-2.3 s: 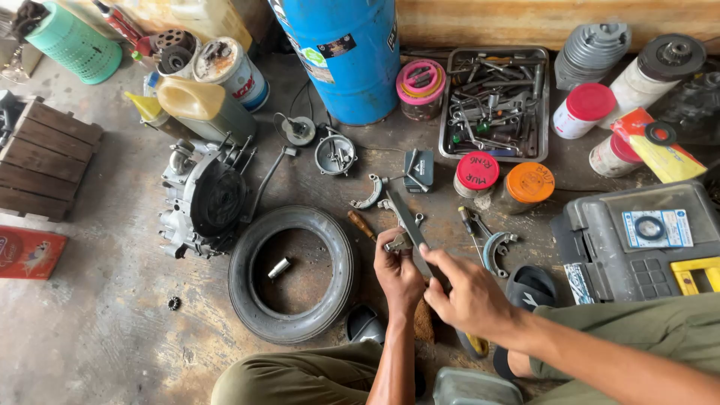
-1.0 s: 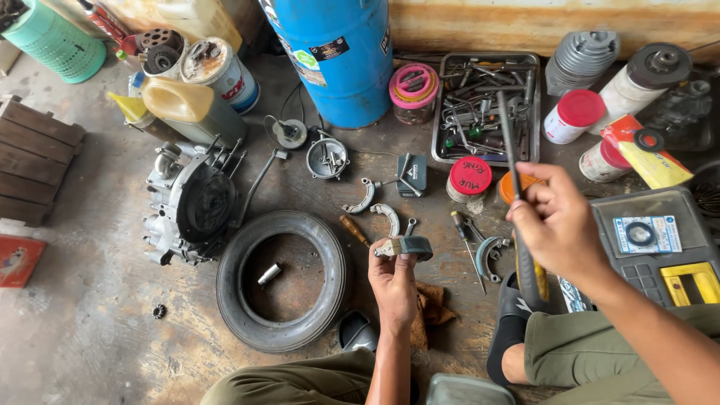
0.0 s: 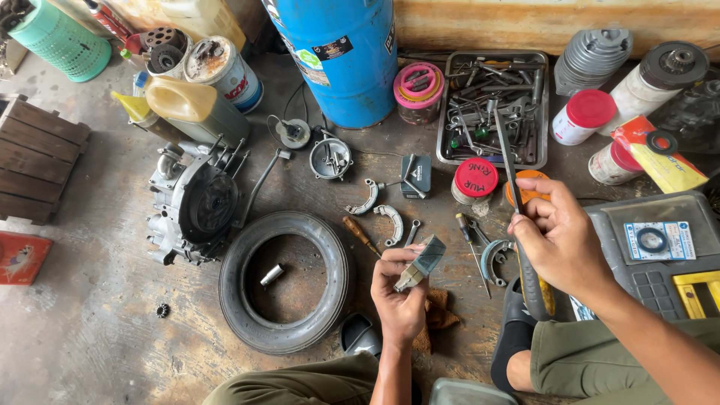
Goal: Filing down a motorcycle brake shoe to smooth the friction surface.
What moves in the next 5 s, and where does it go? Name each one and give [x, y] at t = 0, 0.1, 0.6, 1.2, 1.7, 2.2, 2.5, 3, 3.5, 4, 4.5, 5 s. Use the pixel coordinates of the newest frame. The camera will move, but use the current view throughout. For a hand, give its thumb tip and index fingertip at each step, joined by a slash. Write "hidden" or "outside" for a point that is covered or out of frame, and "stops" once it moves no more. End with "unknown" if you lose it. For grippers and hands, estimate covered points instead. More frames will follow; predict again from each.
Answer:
curved brake shoe with grooved lining: [423, 262] [423, 260] [422, 257] [412, 257] [409, 257] [412, 258] [406, 260] [399, 263] [398, 260] [394, 248] [386, 249] [401, 250]
flat metal file with yellow and grey handle: [518, 206] [518, 205] [513, 204] [504, 214] [496, 220] [493, 222] [484, 236] [460, 258] [434, 269] [416, 271] [424, 273] [408, 264]
left hand: [427, 277]/[409, 273] [428, 272]/[411, 274] [425, 273]/[408, 271] [397, 270]/[381, 259] [385, 267]/[373, 246] [384, 260]/[391, 240] [376, 256]/[383, 249] [382, 249]/[395, 243] [386, 247]/[394, 246] [385, 250]/[391, 247] [375, 247]/[381, 243] [396, 248]/[390, 256]
right hand: [521, 226]/[521, 186] [520, 226]/[521, 185] [515, 227]/[518, 187] [507, 236]/[505, 195] [497, 243]/[497, 199] [494, 249]/[494, 202] [486, 260]/[485, 215] [467, 287]/[457, 242] [450, 290]/[426, 257] [444, 290]/[414, 266] [456, 291]/[422, 270] [439, 277]/[404, 267]

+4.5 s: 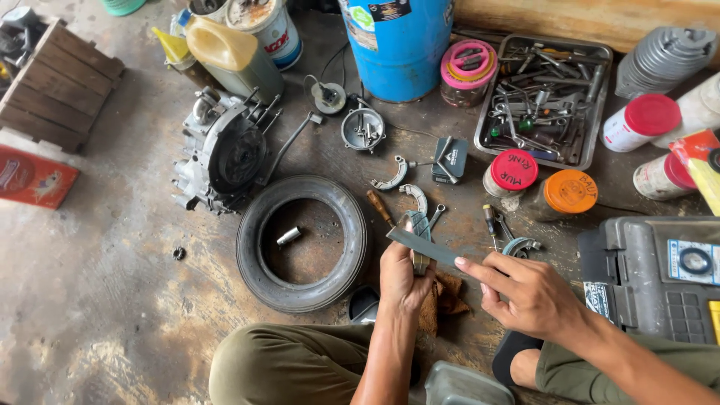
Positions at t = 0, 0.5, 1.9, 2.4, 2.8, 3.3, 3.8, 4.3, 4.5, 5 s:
curved brake shoe with grooved lining: [420, 233] [436, 236] [425, 234] [427, 230] [430, 235] [424, 229] [433, 243] [429, 232] stops
flat metal file with yellow and grey handle: [461, 263] [448, 251] [471, 249] [449, 259] [445, 252] [448, 264] [448, 243] [448, 262] [447, 259] [445, 247]
left hand: [408, 229]/[416, 226] [431, 234]/[424, 241] [412, 226]/[410, 214] [416, 232]/[414, 226] [422, 236]/[421, 223] [412, 228]/[415, 228] [423, 234]/[420, 214] [420, 233]/[423, 231] [418, 233]/[421, 233] [418, 230]/[421, 220]
right hand: [491, 286]/[461, 260] [479, 269]/[444, 253] [484, 278]/[470, 237] [472, 287]/[445, 253] [468, 279]/[441, 250] [474, 296]/[446, 261] [474, 273]/[445, 239] [473, 289]/[446, 259] [473, 287]/[446, 255] [468, 274]/[443, 246]

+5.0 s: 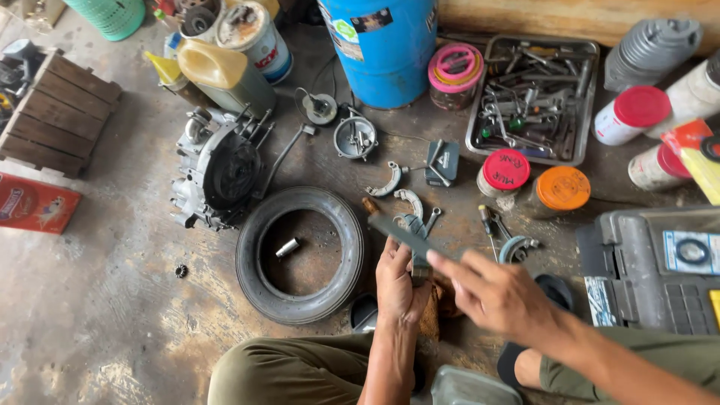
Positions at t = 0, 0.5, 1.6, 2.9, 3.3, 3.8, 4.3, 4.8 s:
curved brake shoe with grooved lining: [417, 241] [424, 244] [433, 235] [414, 235] [418, 240] [420, 246] [421, 241] [428, 250]
flat metal file with yellow and grey handle: [434, 254] [485, 227] [467, 248] [449, 264] [444, 251] [446, 249] [448, 258] [489, 234]
left hand: [408, 237]/[411, 227] [413, 238]/[418, 223] [435, 248]/[397, 202] [423, 248]/[401, 221] [425, 255]/[408, 232] [428, 258]/[414, 236] [425, 255]/[412, 232] [429, 259]/[400, 231]
right hand: [459, 280]/[432, 254] [492, 257]/[485, 211] [481, 281]/[464, 240] [457, 299]/[448, 248] [447, 286]/[442, 236] [448, 289]/[446, 239] [451, 294]/[449, 246] [486, 271]/[485, 220]

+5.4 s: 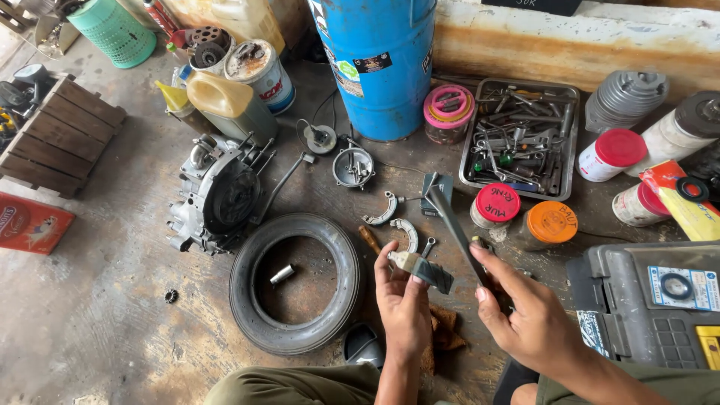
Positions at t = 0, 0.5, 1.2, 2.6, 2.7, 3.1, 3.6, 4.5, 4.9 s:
curved brake shoe with grooved lining: [423, 270] [422, 264] [415, 265] [408, 263] [408, 264] [412, 265] [406, 264] [410, 263] [411, 262]
flat metal file with yellow and grey handle: [475, 261] [455, 276] [439, 270] [438, 287] [437, 284] [435, 267] [436, 286] [434, 266] [437, 278]
left hand: [421, 275]/[395, 242] [419, 271]/[398, 246] [419, 275]/[395, 259] [412, 271]/[389, 257] [416, 273]/[392, 258] [418, 275]/[395, 259] [410, 272]/[387, 258] stops
right hand: [483, 298]/[476, 250] [465, 305]/[452, 263] [451, 303]/[435, 262] [449, 318]/[434, 277] [447, 314]/[434, 274] [446, 298]/[432, 261] [446, 317]/[431, 278] [443, 295]/[432, 258] [444, 310]/[432, 269]

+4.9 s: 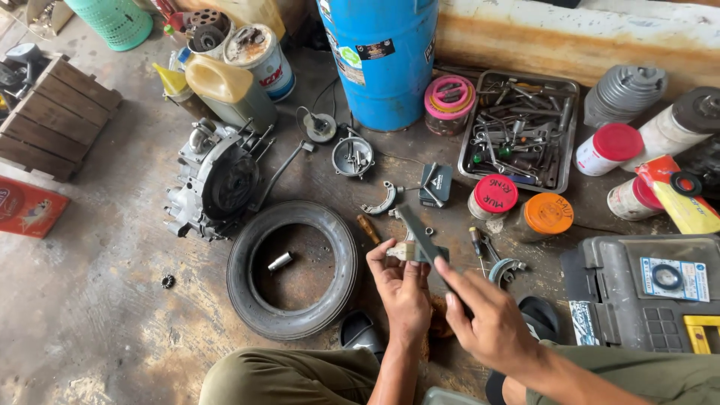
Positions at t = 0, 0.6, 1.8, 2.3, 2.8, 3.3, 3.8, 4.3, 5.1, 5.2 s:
curved brake shoe with grooved lining: [415, 252] [416, 256] [412, 254] [420, 256] [429, 257] [432, 259] [433, 255] [438, 256] [444, 259] [432, 255]
flat metal file with yellow and grey handle: [442, 267] [442, 257] [444, 278] [485, 236] [474, 244] [471, 258] [476, 247] [484, 248] [489, 233] [490, 231]
left hand: [418, 261]/[393, 243] [418, 264]/[394, 247] [406, 260]/[384, 246] [411, 260]/[387, 241] [406, 254]/[394, 231] [404, 255]/[399, 226] [410, 250]/[400, 225] [403, 246]/[404, 230] [434, 259]/[452, 262] [425, 253]/[440, 255]
right hand: [449, 298]/[438, 257] [450, 286]/[438, 248] [450, 307]/[438, 270] [482, 268]/[485, 227] [478, 274]/[459, 250] [455, 289]/[453, 258] [463, 280]/[458, 249] [471, 270]/[460, 245] [496, 258]/[467, 237] [492, 265]/[476, 221]

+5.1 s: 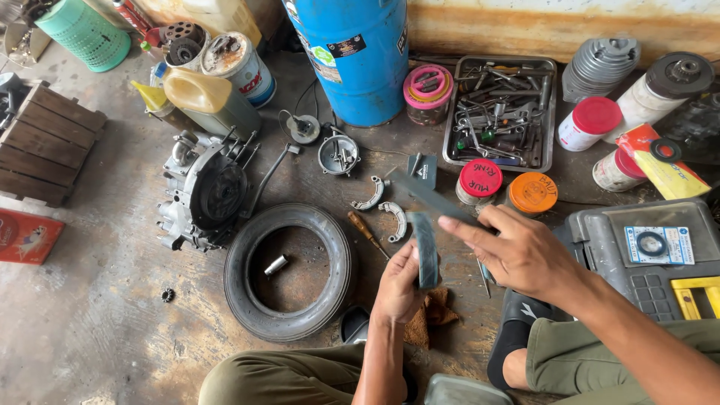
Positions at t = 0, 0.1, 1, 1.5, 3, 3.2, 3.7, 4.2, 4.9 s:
curved brake shoe with grooved lining: [425, 247] [413, 245] [404, 252] [392, 243] [392, 252] [375, 237] [388, 249] [374, 238] [357, 240]
flat metal file with yellow and grey handle: [461, 217] [460, 215] [411, 253] [418, 267] [402, 255] [406, 271] [401, 251] [403, 275] [397, 272]
left hand: [415, 249]/[433, 250] [405, 243]/[420, 244] [397, 245]/[408, 239] [384, 239]/[398, 239] [383, 242]/[396, 235] [373, 238]/[386, 237] [382, 242]/[396, 239] [368, 240]/[382, 241] [357, 249]/[369, 235]
right hand: [471, 242]/[440, 223] [465, 248]/[445, 207] [428, 278]/[407, 252] [437, 290]/[412, 265] [418, 277]/[397, 253] [422, 294]/[401, 269] [418, 274]/[397, 250] [418, 298]/[396, 274] [407, 300]/[393, 270]

